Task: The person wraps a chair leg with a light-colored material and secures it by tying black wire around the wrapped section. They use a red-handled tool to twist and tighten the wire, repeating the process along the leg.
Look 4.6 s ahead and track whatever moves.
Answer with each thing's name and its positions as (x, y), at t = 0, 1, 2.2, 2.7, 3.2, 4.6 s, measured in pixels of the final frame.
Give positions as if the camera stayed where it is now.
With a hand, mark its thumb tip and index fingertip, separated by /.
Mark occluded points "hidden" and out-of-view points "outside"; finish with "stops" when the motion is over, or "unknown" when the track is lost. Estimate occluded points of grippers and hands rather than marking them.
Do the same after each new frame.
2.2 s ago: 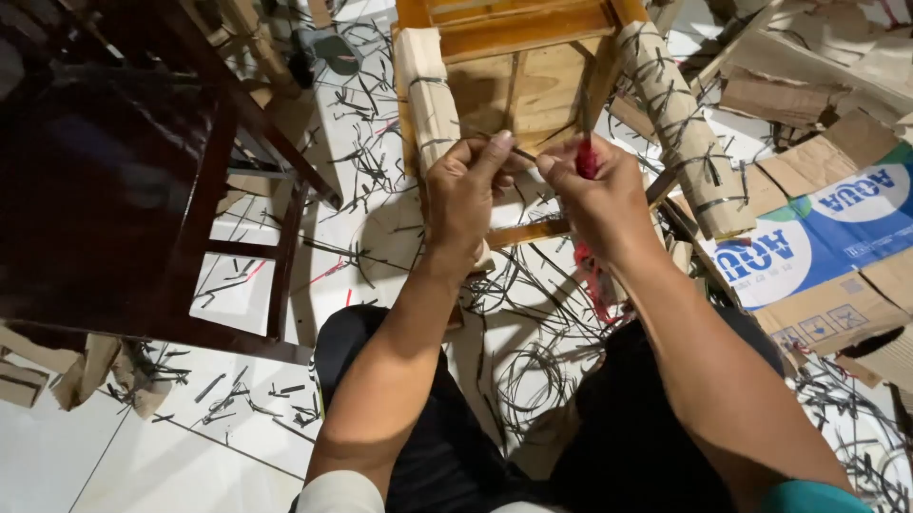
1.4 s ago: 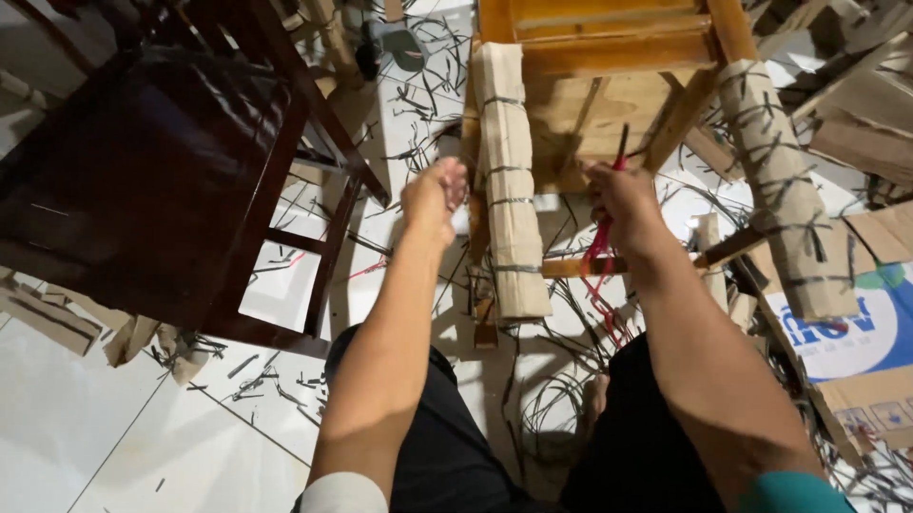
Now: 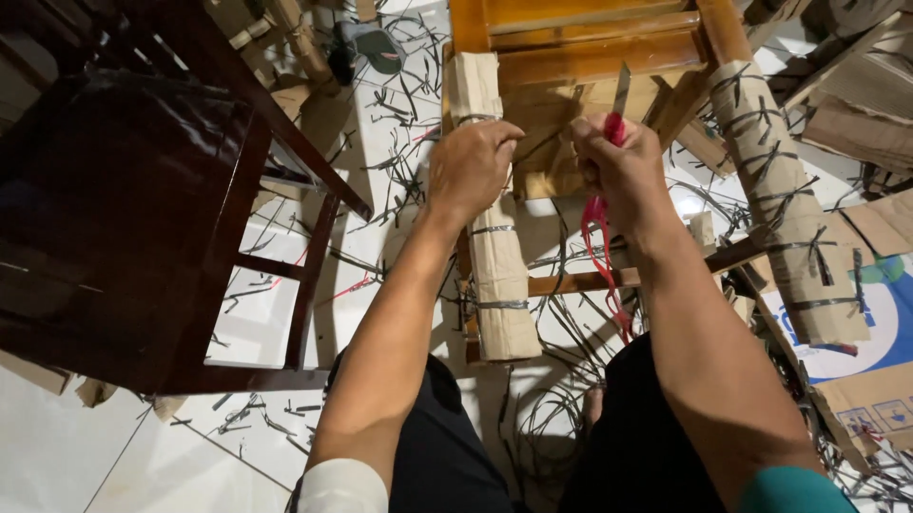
red-handled knife: (615, 125) (554, 130) (529, 136) (537, 145) (515, 144) (549, 130)
black tie strip: (544, 141) (504, 125) (498, 141) (489, 153) (468, 171) (488, 150)
left hand: (513, 145)/(522, 140) (507, 136)/(509, 148) (495, 149)/(495, 156) (469, 149)/(471, 158) (463, 158)/(459, 172) (474, 145)/(473, 138)
right hand: (577, 134)/(583, 144) (513, 132)/(512, 126) (503, 150)/(488, 140) (529, 157)/(535, 162) (495, 147)/(493, 154) (526, 152)/(517, 137)

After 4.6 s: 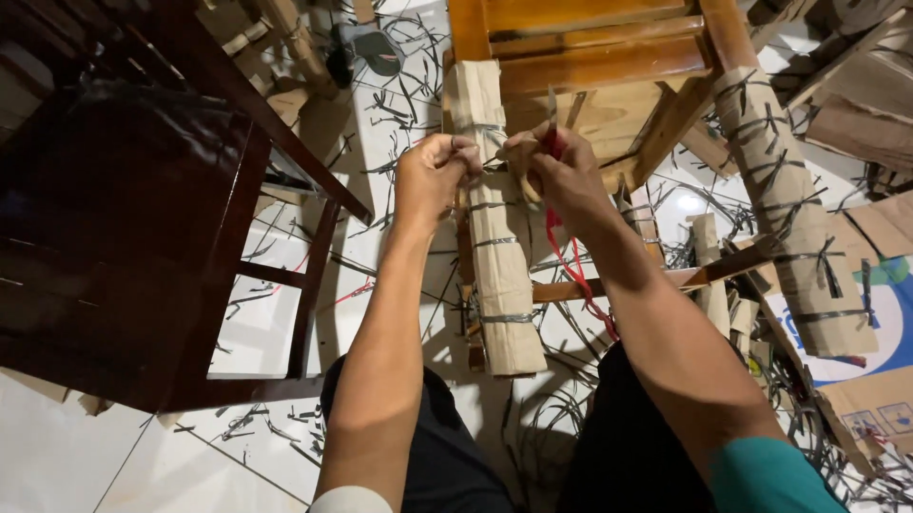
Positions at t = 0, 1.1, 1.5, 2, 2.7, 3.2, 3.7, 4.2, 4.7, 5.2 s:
red-handled knife: (553, 141) (551, 151) (553, 153) (566, 166) (548, 155) (546, 144) (543, 157) (553, 162) (552, 154) (562, 158)
black tie strip: (492, 161) (512, 157) (518, 155) (517, 156) (509, 156) (500, 147) (508, 152) (516, 145) stops
left hand: (478, 156)/(477, 148) (501, 133)/(505, 129) (500, 143)/(511, 150) (500, 140)/(507, 150) (499, 137)/(506, 153) (485, 131)/(496, 146) (509, 126)/(515, 147) (517, 122)/(525, 132) (519, 160)/(525, 154) (513, 152)/(518, 144)
right hand: (531, 162)/(522, 148) (528, 165)/(528, 166) (528, 162)/(527, 165) (534, 162)/(526, 164) (526, 163)/(522, 167) (521, 148)/(524, 151) (526, 157)/(525, 164) (528, 167)/(530, 163) (532, 149)/(527, 154) (518, 159)/(529, 148)

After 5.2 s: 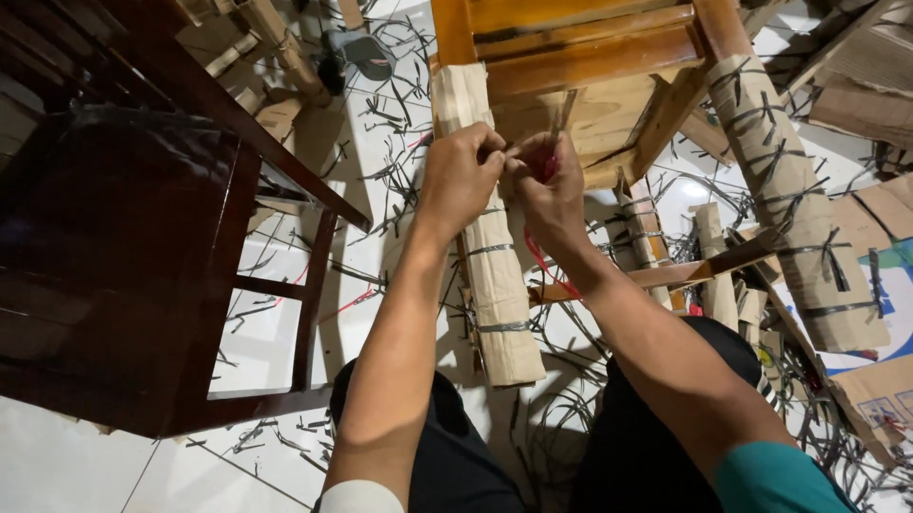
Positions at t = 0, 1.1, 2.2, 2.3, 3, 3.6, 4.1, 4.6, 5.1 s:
red-handled knife: (552, 161) (513, 166) (531, 157) (528, 159) (541, 175) (581, 173) (537, 173) (511, 177) (541, 182)
black tie strip: (508, 154) (492, 162) (500, 156) (498, 157) (494, 170) (505, 173) (479, 170) (484, 163) (479, 176)
left hand: (502, 156)/(508, 148) (485, 175)/(467, 111) (494, 168)/(499, 163) (492, 164)/(499, 160) (471, 156)/(481, 166) (492, 180)/(501, 162) (469, 161)/(469, 166) (492, 163)/(492, 182) (432, 161)/(441, 172)
right hand: (507, 164)/(517, 153) (493, 160)/(503, 162) (504, 178)/(493, 166) (507, 175)/(495, 167) (520, 191)/(517, 191) (547, 170)/(547, 183) (538, 185)/(541, 205) (506, 193)/(512, 185) (542, 214)/(550, 207)

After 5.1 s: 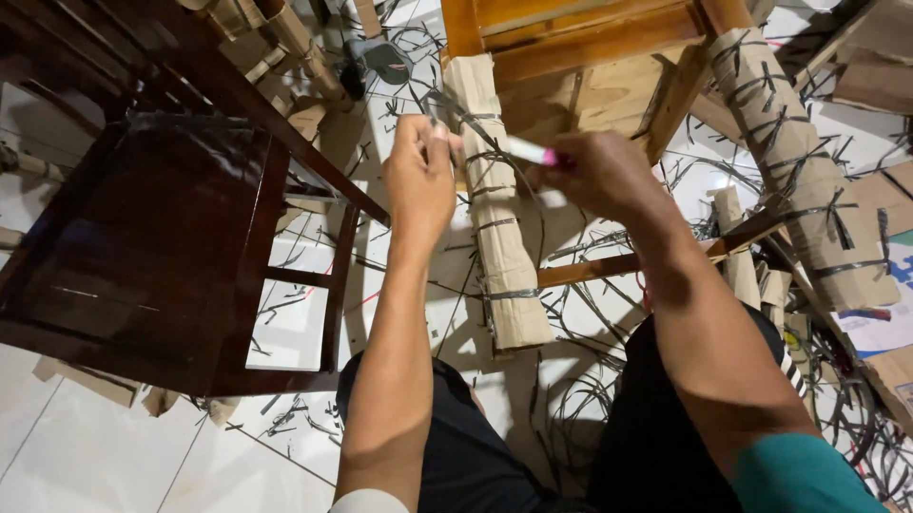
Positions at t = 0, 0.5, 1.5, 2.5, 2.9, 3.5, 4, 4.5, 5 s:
red-handled knife: (545, 157) (571, 168) (675, 249) (570, 260) (560, 276) (625, 213) (624, 183) (581, 212) (615, 186)
black tie strip: (449, 110) (518, 178) (607, 308) (542, 283) (543, 301) (502, 242) (507, 225) (532, 245) (523, 232)
left hand: (440, 133)/(448, 143) (500, 188)/(513, 192) (546, 329)/(538, 305) (493, 295)/(500, 282) (476, 298)/(486, 284) (478, 257)/(495, 247) (500, 238)/(509, 232) (495, 287)/(531, 232) (524, 244)/(526, 257)
right hand: (548, 187)/(555, 181) (554, 177)/(553, 191) (658, 258)/(657, 279) (548, 277)/(545, 283) (542, 289)/(548, 301) (589, 219)/(599, 223) (596, 193)/(586, 201) (549, 224)/(566, 246) (585, 200)/(577, 204)

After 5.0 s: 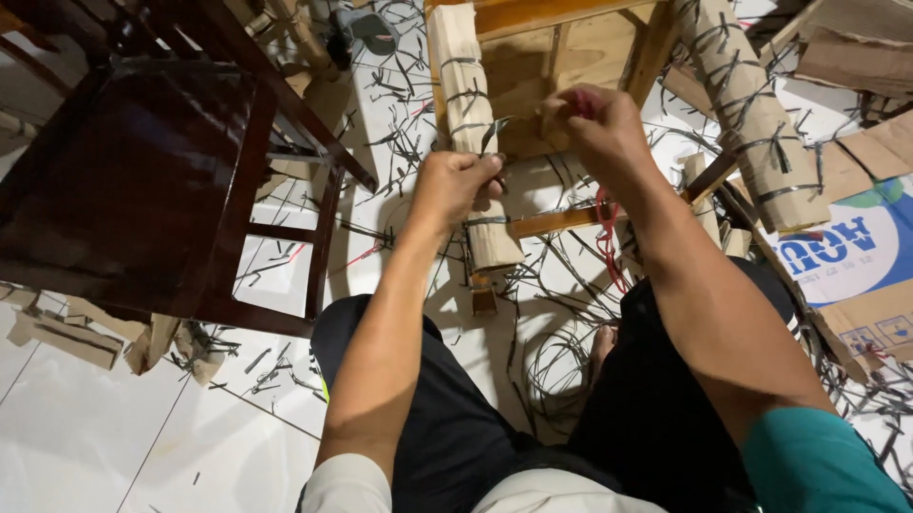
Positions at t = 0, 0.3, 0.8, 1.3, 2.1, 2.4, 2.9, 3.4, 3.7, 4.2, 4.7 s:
red-handled knife: (581, 104) (587, 107) (543, 148) (525, 156) (529, 192) (536, 189) (545, 177) (544, 166) (546, 167) (517, 162) (544, 163)
black tie strip: (498, 152) (500, 158) (499, 175) (493, 179) (506, 191) (501, 197) (499, 185) (511, 172) (512, 180) (480, 186) (494, 180)
left hand: (498, 164)/(501, 178) (504, 185)/(503, 183) (479, 178)/(491, 177) (490, 182)/(483, 186) (537, 183)/(516, 187) (508, 157)/(510, 174) (493, 145)/(495, 168) (505, 176)/(504, 158) (513, 186)/(521, 180) (473, 159)/(483, 187) (479, 170)/(493, 191)
right hand: (555, 121)/(546, 122) (553, 111)/(538, 89) (522, 165)/(506, 157) (522, 176)/(522, 175) (510, 205)/(510, 210) (512, 193)/(516, 202) (520, 179)/(517, 188) (516, 170)/(518, 180) (518, 175)/(520, 181) (499, 168)/(501, 180) (516, 158)/(523, 169)

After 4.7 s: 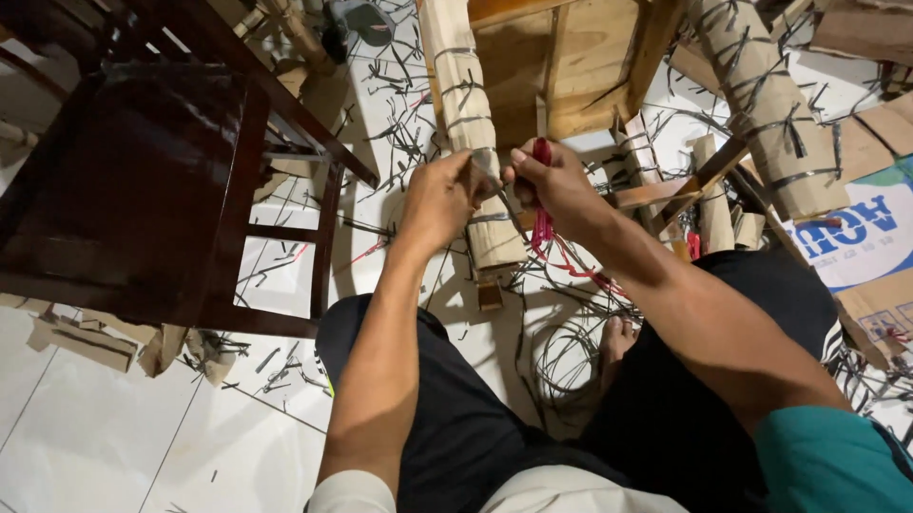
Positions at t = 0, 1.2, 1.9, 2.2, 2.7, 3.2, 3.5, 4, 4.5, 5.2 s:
red-handled knife: (542, 157) (540, 185) (543, 189) (539, 185) (544, 177) (533, 176) (531, 178) stops
black tie strip: (491, 177) (514, 169) (507, 167) (511, 178) (510, 178) (496, 173) (496, 176) stops
left hand: (474, 168)/(490, 189) (515, 179)/(504, 167) (509, 168)/(498, 159) (505, 173)/(511, 175) (503, 185)/(511, 179) (494, 187)/(487, 156) (489, 189)/(488, 152) (483, 180)/(486, 164) (504, 196)/(497, 191) (490, 176)/(485, 182)
right hand: (513, 153)/(521, 164) (507, 181)/(503, 184) (516, 183)/(515, 184) (502, 177)/(501, 179) (514, 174)/(516, 174) (504, 176)/(496, 168) (510, 178)/(499, 168) (500, 179)/(491, 179) (509, 189)/(495, 178) (512, 196)/(503, 187)

